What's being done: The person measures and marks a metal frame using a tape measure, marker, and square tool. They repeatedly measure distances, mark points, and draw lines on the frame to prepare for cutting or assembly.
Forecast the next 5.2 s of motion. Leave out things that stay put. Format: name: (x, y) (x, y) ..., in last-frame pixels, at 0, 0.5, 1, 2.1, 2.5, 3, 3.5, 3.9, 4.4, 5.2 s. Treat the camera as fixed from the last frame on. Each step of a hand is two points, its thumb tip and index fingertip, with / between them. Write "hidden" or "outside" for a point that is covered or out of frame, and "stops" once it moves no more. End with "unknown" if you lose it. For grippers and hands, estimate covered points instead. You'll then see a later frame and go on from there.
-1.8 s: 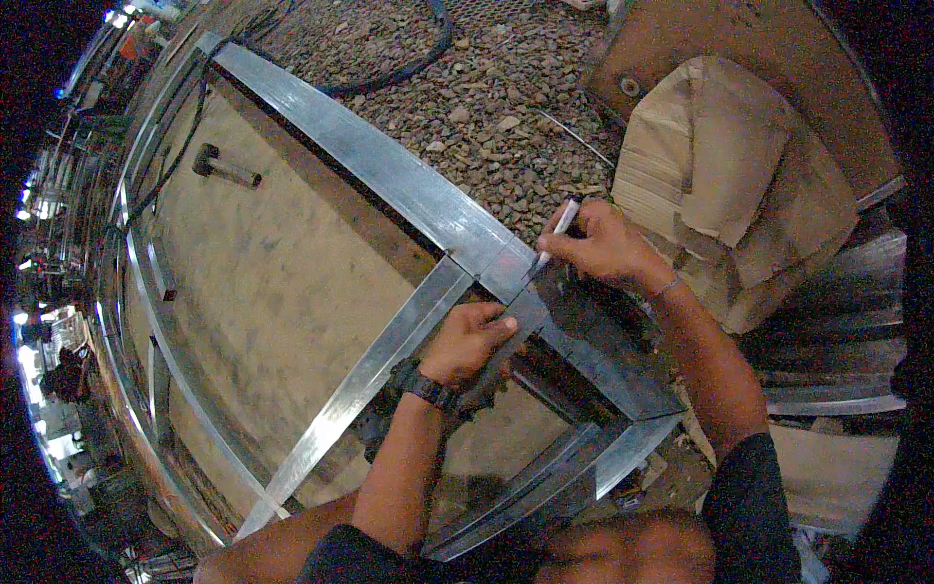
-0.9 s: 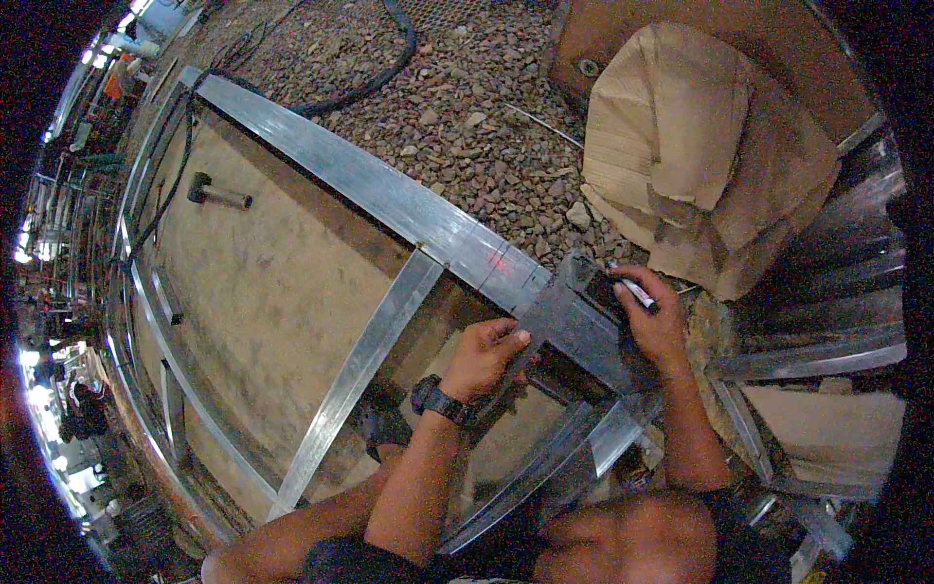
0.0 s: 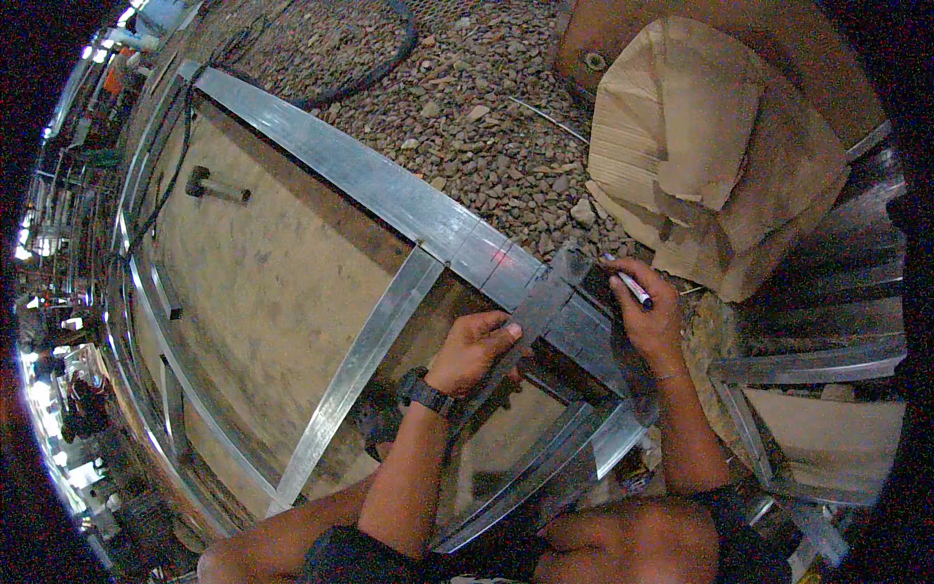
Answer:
white marker pen: (632, 286) (634, 287) (634, 288) (551, 266) (549, 266) (579, 232) (628, 287) (655, 307) (652, 303) (663, 278)
steel try square: (539, 307) (538, 309) (540, 310) (527, 330) (526, 328) (537, 314) (540, 310) (568, 334) stops
left hand: (518, 328)/(525, 332) (521, 329)/(525, 327) (523, 330)/(527, 329) (525, 333)/(529, 330) (523, 330)/(528, 325) (523, 333)/(527, 330) (527, 336)/(527, 336) (553, 357)/(553, 355) stops
right hand: (614, 282)/(613, 265) (616, 282)/(613, 266) (617, 284)/(615, 267) (534, 276)/(542, 271) (531, 279)/(538, 274) (562, 242)/(569, 237) (613, 286)/(614, 266) (637, 304)/(638, 288) (634, 300)/(635, 284) (641, 275)/(641, 258)

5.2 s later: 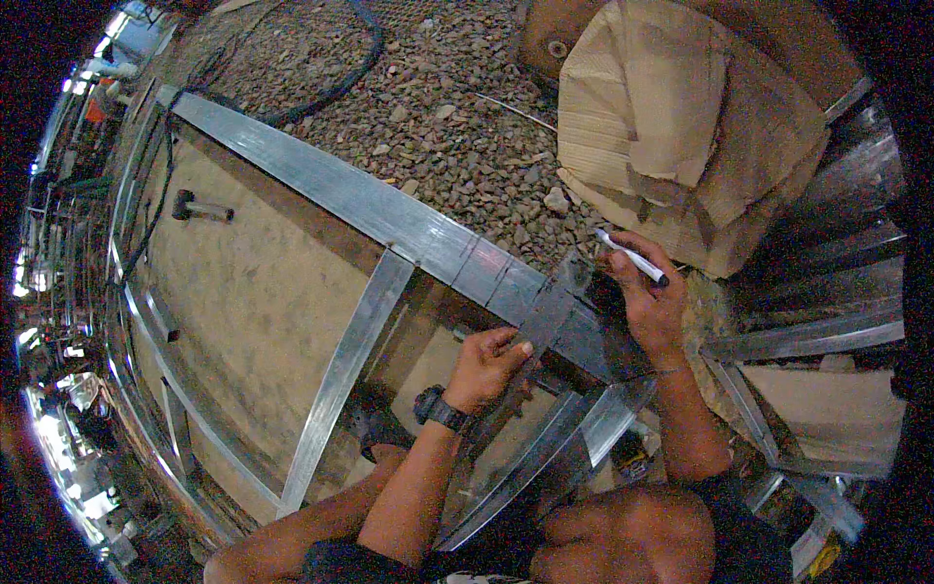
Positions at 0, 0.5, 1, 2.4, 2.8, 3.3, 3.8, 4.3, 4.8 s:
white marker pen: (636, 260) (633, 262) (634, 262) (553, 288) (575, 248) (621, 286) (648, 305) stops
steel try square: (544, 321) (545, 321) (545, 321) (533, 344) (538, 330) (543, 321) (572, 344) stops
left hand: (531, 343)/(531, 344) (532, 345)/(533, 346) (532, 346)/(534, 346) (532, 345)/(534, 344) (530, 345)/(532, 343) (539, 351)/(534, 345) (558, 367)/(558, 367) stops
right hand: (613, 259)/(613, 241) (614, 257)/(612, 243) (616, 258)/(613, 243) (535, 301)/(537, 302) (559, 258)/(567, 253) (606, 286)/(608, 268) (630, 304)/(630, 288) stops

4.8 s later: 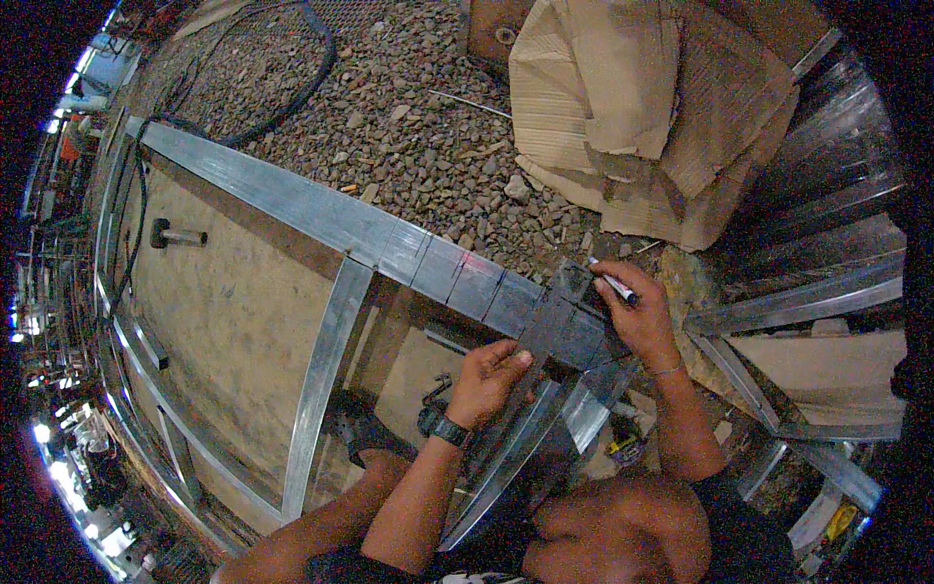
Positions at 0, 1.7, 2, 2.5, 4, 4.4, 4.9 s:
white marker pen: (617, 285) (615, 232) (620, 274) (587, 222) (592, 260) (613, 257) (596, 360)
steel try square: (541, 330) (539, 333) (540, 330) (521, 308) (530, 335) stops
left hand: (530, 355)/(533, 357) (531, 358)/(528, 360) (531, 355)/(528, 353) (520, 363)/(500, 333) (507, 342)/(557, 292) (507, 340)/(558, 291) unknown
right hand: (598, 286)/(597, 268) (592, 244)/(592, 230) (605, 276)/(606, 255) (564, 235)/(565, 202) (563, 275)/(570, 249) (591, 257)/(599, 238) (585, 353)/(594, 330)

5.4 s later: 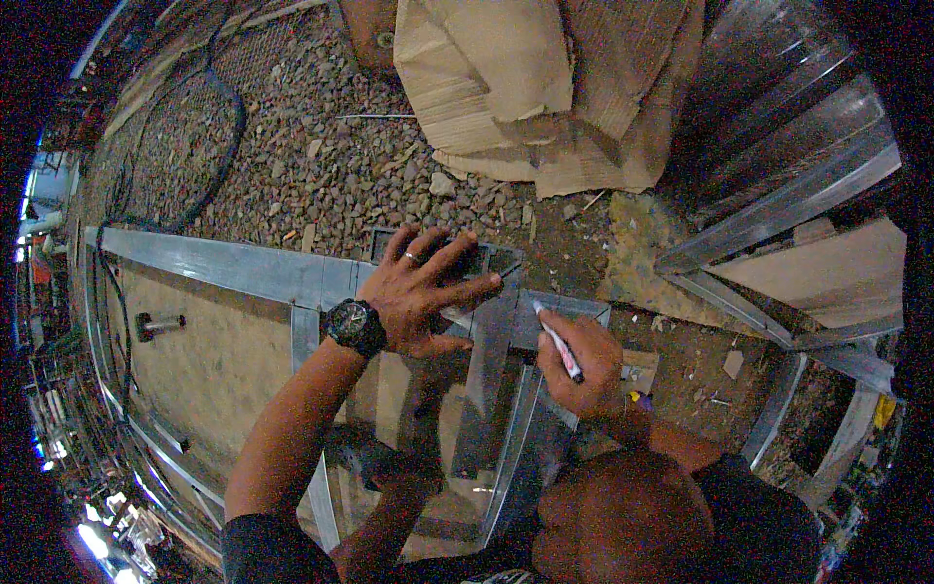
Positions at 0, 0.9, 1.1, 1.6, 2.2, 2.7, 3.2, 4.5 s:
white marker pen: (560, 346) (673, 336) (744, 321) hidden hidden hidden outside outside
steel try square: (493, 330) (464, 309) (274, 338) (253, 379) (263, 388) (256, 408) stops
left hand: (465, 345)/(499, 281) (427, 301)/(397, 238) (189, 343)/(186, 325) (251, 437)/(258, 444) (258, 440)/(268, 437) unknown
right hand: (545, 346)/(545, 323) (675, 322)/(655, 315) (759, 312)/(734, 297) unknown

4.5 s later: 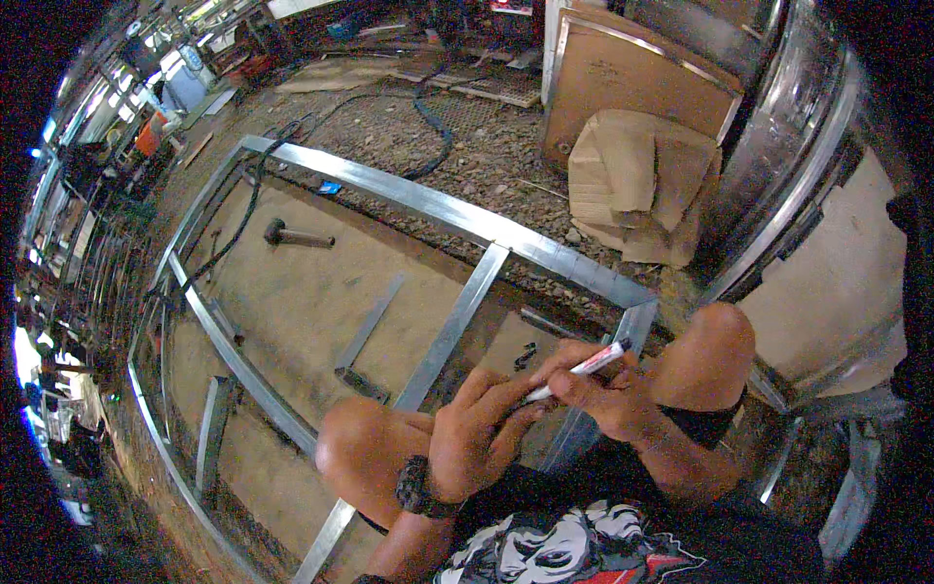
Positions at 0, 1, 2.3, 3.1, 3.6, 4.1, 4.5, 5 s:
white marker pen: (578, 371) (388, 248) (480, 269) (513, 268) (512, 267) (512, 269) (509, 270) (517, 271)
small dark bent metal bracket: (528, 349) (528, 349) (522, 250) stops
small dark bent metal bracket: (521, 361) (521, 361) (530, 254) (537, 256) (552, 255) stops
left hand: (534, 410)/(532, 378) (380, 276)/(382, 265) (486, 279)/(473, 262) (506, 275)/(512, 249) (503, 272)/(511, 251) (504, 271)/(512, 250) (505, 274)/(504, 251) (511, 269)/(508, 258)
right hand: (551, 386)/(539, 381) (543, 322)/(534, 300) (539, 257)/(542, 241) (546, 261)/(544, 245) (567, 248)/(571, 239) (566, 245)/(571, 237) (566, 245)/(570, 236) (564, 257)/(566, 246)

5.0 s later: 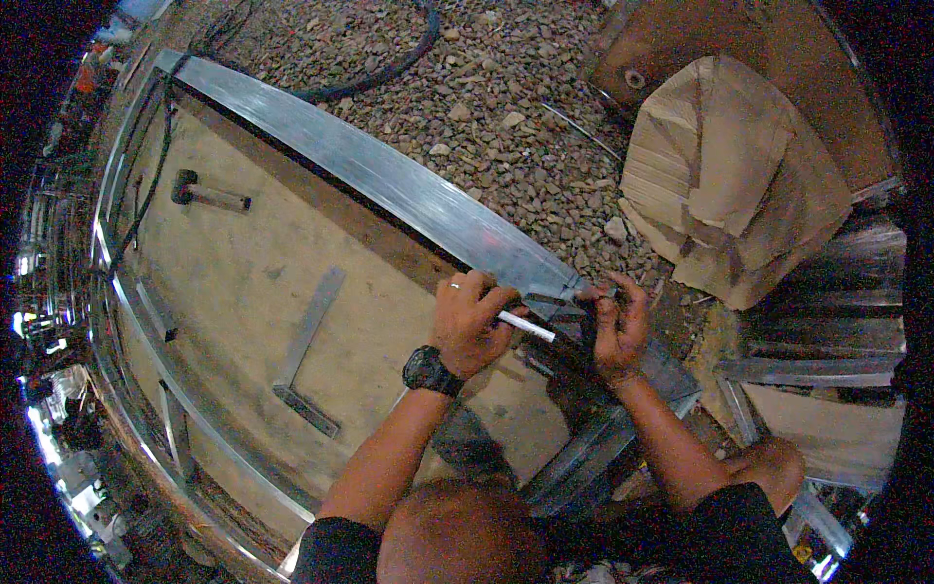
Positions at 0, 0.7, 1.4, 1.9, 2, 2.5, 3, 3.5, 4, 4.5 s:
white marker pen: (522, 324) (519, 323) (518, 323) (510, 320) (510, 320) (481, 285) (477, 282) (464, 274) (476, 270) (531, 319)
small dark bent metal bracket: (591, 295) (592, 290) (590, 289) (595, 280) (597, 279) (575, 311) stops
left hand: (513, 314)/(511, 298) (516, 317)/(510, 294) (513, 316)/(509, 295) (514, 314)/(508, 289) (512, 314)/(506, 288) (487, 284)/(474, 264) (474, 286)/(469, 264) (468, 279)/(462, 259) (476, 278)/(470, 258) (508, 316)/(526, 285)
right hand: (601, 300)/(610, 277) (600, 296)/(609, 274) (597, 293)/(608, 272) (604, 284)/(615, 265) (603, 283)/(612, 265) (591, 314)/(600, 292) (584, 322)/(596, 296) (586, 324)/(604, 297) (578, 322)/(603, 291) (579, 322)/(600, 293)

